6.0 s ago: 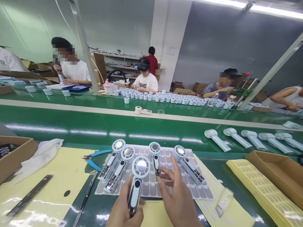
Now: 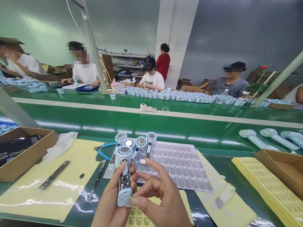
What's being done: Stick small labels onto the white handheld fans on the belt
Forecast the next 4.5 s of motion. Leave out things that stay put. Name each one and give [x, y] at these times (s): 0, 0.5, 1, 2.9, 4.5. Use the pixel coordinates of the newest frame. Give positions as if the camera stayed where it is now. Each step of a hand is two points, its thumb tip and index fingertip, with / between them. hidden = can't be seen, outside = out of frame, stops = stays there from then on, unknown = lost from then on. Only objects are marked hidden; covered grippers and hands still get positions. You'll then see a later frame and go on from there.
pale blue handheld fan: [125, 175] [114, 178] [113, 178] [114, 205] [143, 171]
small grey sticker: [129, 201] [117, 201] [117, 199] hidden hidden
left hand: [128, 166]/[131, 163] [121, 166]/[121, 165] [120, 167]/[121, 167] [132, 213]/[131, 196] [136, 163]/[140, 160]
right hand: [134, 201]/[143, 162] [123, 200]/[132, 164] [121, 202]/[131, 164] [126, 195]/[130, 190] [146, 192]/[145, 194]

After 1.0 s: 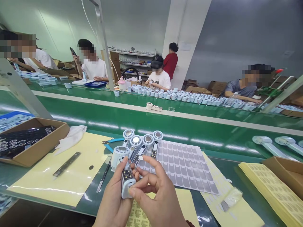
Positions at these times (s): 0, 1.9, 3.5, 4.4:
pale blue handheld fan: [125, 170] [133, 190] [148, 168] [148, 117]
left hand: [129, 161]/[130, 161] [140, 205]/[138, 190] [144, 159]/[147, 157] [152, 114]/[150, 115]
right hand: [132, 193]/[140, 160] [133, 189]/[136, 184] [153, 187]/[153, 189] [207, 160]/[200, 149]

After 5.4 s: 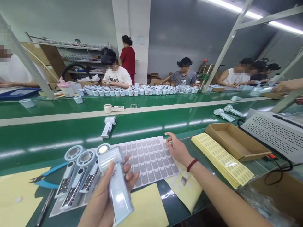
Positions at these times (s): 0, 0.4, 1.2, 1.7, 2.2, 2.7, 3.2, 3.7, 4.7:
pale blue handheld fan: [116, 183] outside outside outside outside outside outside [87, 174] [98, 125]
small grey sticker: [167, 139] [145, 197] outside outside outside hidden hidden hidden hidden
left hand: [119, 163]/[128, 160] outside/[112, 200] outside/[40, 225] [46, 226]/outside outside/[59, 223] outside/[99, 219] [96, 210]/[104, 205] unknown
right hand: [170, 143]/[165, 135] [150, 190]/[156, 164] outside/[66, 221] outside/[62, 219] outside/[77, 201] outside outside [104, 219]/[104, 223] [171, 151]/[166, 143]

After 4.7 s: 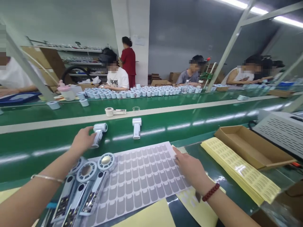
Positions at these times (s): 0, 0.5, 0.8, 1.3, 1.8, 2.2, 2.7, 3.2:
pale blue handheld fan: [98, 134] [94, 147] stops
pale blue handheld fan: [98, 182] [109, 179] [116, 182] outside outside outside outside outside
small grey sticker: hidden hidden [175, 155] outside outside outside hidden hidden
left hand: [97, 132]/[97, 133] [109, 193]/[105, 191] [122, 195]/[116, 183] [110, 208]/[112, 212] [106, 216]/[106, 223] [104, 218]/outside outside outside
right hand: [179, 159]/[173, 149] [179, 160]/[174, 151] [181, 158]/[175, 149] outside outside/[108, 226] outside outside outside

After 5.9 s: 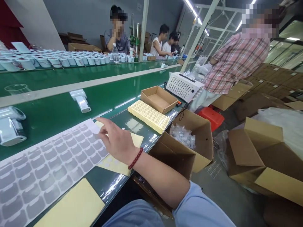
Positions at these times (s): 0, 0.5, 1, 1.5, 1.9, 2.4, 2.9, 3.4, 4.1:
small grey sticker: [95, 129] [55, 182] hidden hidden hidden hidden hidden hidden hidden

